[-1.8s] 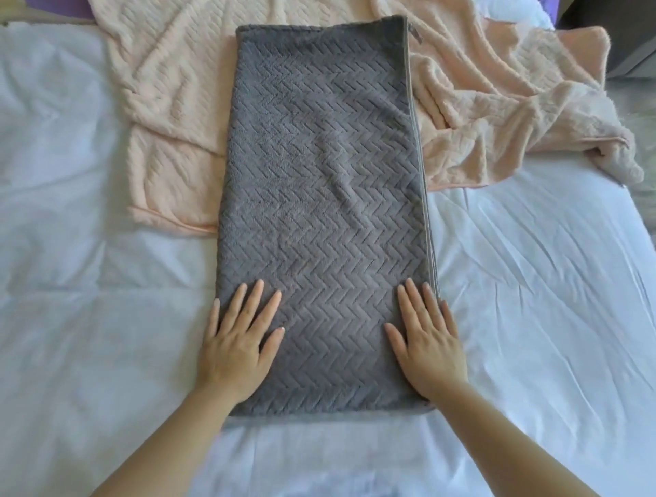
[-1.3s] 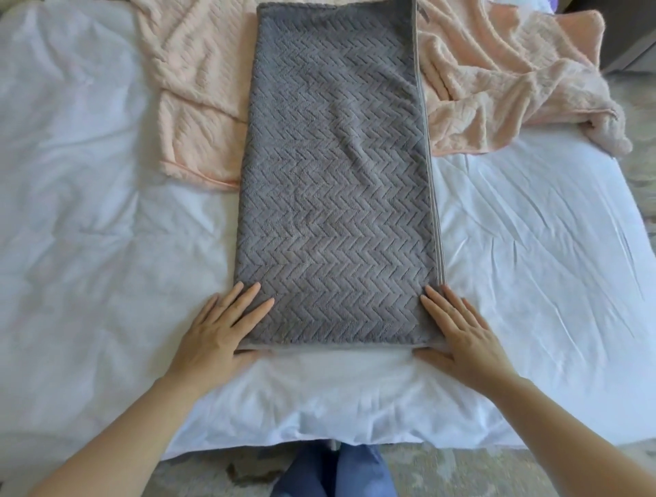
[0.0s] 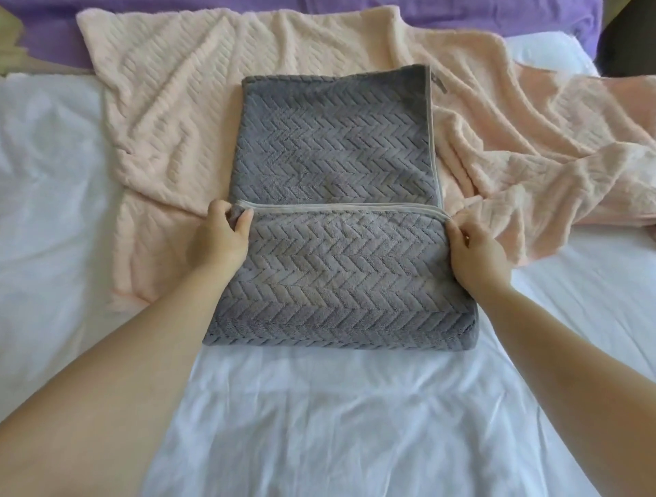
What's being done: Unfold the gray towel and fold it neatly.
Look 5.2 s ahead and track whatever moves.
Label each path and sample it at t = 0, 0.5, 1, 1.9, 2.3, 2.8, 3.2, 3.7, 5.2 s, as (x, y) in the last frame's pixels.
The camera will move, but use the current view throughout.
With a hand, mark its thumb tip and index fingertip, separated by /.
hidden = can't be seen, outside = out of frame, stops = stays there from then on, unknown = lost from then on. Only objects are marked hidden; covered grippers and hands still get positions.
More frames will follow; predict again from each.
gray herringbone towel: (340, 215) (337, 218) (340, 221) (345, 482) (337, 345) (333, 331) (341, 331) (346, 335) (339, 321)
left hand: (248, 209)/(231, 216) (298, 259)/(288, 223) (243, 345)/(257, 286) outside/(180, 493) (228, 295)/(242, 299) (196, 280)/(245, 289) (222, 330)/(226, 309) (228, 298)/(212, 294) (326, 310)/(312, 257)
right hand: (450, 218)/(453, 238) (393, 259)/(398, 222) (436, 352)/(421, 289) outside (468, 313)/(456, 311) (460, 285)/(443, 299) (469, 352)/(472, 375) (466, 317)/(480, 310) (373, 290)/(385, 242)

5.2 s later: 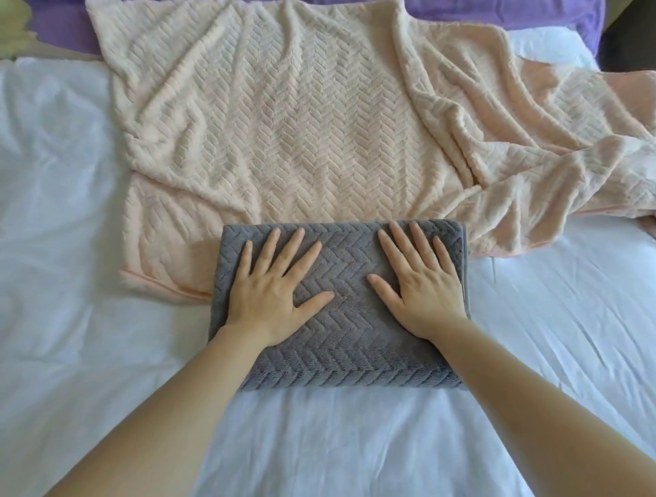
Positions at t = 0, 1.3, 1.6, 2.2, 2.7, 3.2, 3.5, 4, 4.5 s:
gray herringbone towel: (340, 302) (343, 310) (342, 307) (426, 401) (463, 422) (570, 406) (580, 428) stops
left hand: (327, 291)/(315, 240) (293, 301)/(278, 255) (238, 315)/(225, 306) (359, 350)/(320, 298) (454, 359)/(437, 312) (554, 455)/(478, 379) (538, 467)/(505, 401) outside/(555, 430) (568, 381)/(540, 315)
right hand: (374, 273)/(386, 227) (398, 300)/(420, 256) (440, 342)/(461, 339) (564, 430)/(547, 441) (571, 438)/(609, 430) (648, 471)/outside outside (639, 491)/outside (616, 367)/(638, 316)

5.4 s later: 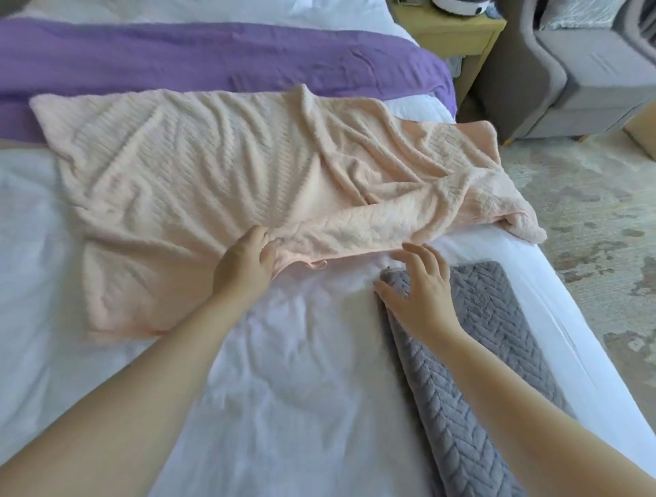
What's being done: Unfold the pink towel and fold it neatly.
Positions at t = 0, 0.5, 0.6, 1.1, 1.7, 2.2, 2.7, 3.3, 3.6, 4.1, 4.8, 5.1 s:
pink herringbone towel: (277, 184) (189, 107) (169, 112) (99, 117) (9, 75) outside (161, 10) (92, 36) (51, 3) (142, 57) outside (94, 161)
right hand: (378, 281)/(390, 254) outside unknown

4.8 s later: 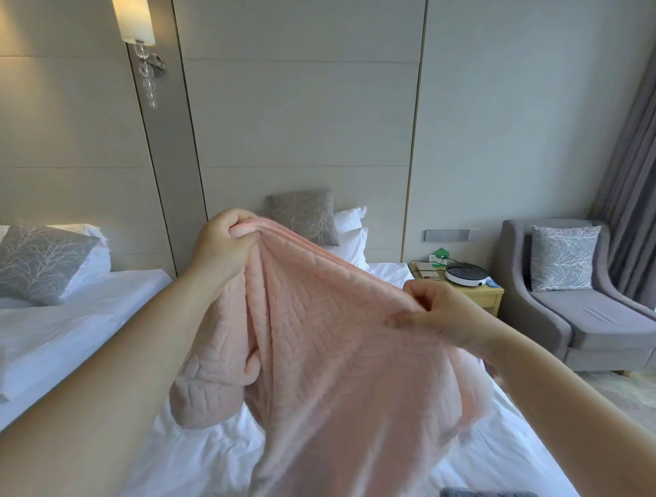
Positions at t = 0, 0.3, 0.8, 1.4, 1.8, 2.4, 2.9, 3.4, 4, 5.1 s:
pink herringbone towel: (328, 359) (329, 407) (334, 394) (327, 408) (326, 395) (302, 379) (321, 394) (325, 373) (364, 419) (296, 391)
left hand: (253, 230)/(262, 221) (329, 330)/(338, 289) (312, 286)/(325, 288) (341, 312)/(342, 277) (347, 311)/(352, 296) (291, 265)/(309, 253) (343, 285)/(341, 281) (293, 203)/(295, 207) (374, 325)/(376, 307) (233, 252)/(226, 262)
right hand: (385, 326)/(413, 321) (358, 322)/(371, 314) (383, 378)/(377, 359) (342, 312)/(359, 307) (348, 301)/(361, 295) (342, 314)/(337, 315) (339, 278)/(342, 277) (364, 346)/(370, 353) (358, 302)/(358, 309) (395, 411)/(401, 400)

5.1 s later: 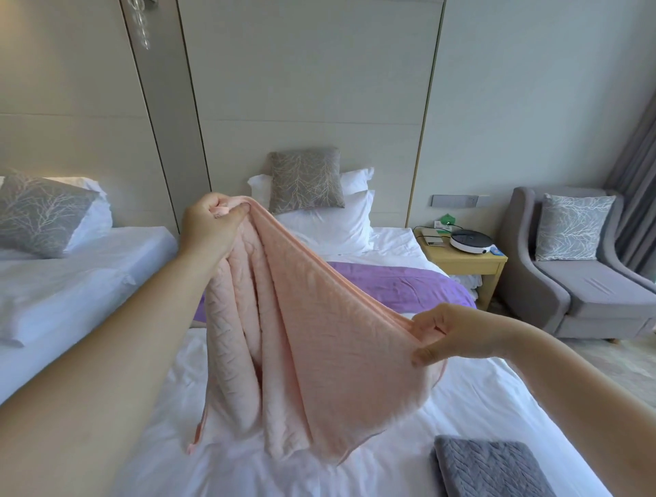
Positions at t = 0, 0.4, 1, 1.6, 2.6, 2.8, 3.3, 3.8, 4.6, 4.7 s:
pink herringbone towel: (308, 343) (307, 355) (307, 316) (299, 235) (285, 420) (279, 433) (227, 445) outside outside outside
left hand: (241, 202)/(234, 213) (227, 232)/(226, 236) (253, 215)/(255, 215) (243, 184)/(243, 175) outside outside outside outside outside outside
right hand: (407, 365)/(413, 356) (422, 303)/(429, 294) (387, 245)/(380, 245) (400, 219)/(396, 214) outside outside outside outside outside outside

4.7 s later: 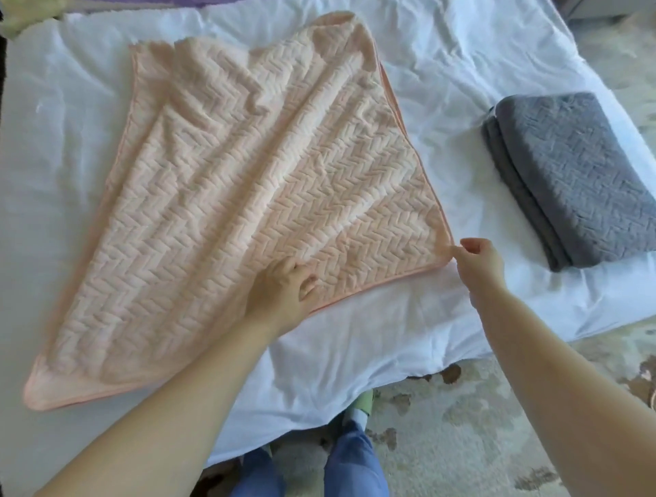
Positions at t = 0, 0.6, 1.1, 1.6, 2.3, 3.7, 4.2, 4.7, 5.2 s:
pink herringbone towel: (251, 210) (291, 208) (290, 195) (307, 155) (326, 100) (274, 127) (250, 126) (296, 119) (307, 102)
left hand: (318, 290)/(313, 281) (411, 282)/(408, 282) (354, 207)/(350, 193) (303, 88)/(299, 74) (317, 34)/(300, 26) (148, 57)/(148, 56) (91, 40)/(79, 30) (246, 30)/(239, 33) (255, 23)/(250, 10)
right hand: (453, 243)/(462, 239) (505, 255)/(503, 258) (458, 193)/(462, 192) (397, 77)/(402, 84) outside (243, 56)/(248, 55) (252, 49)/(255, 34) (376, 26)/(383, 24) (382, 1)/outside

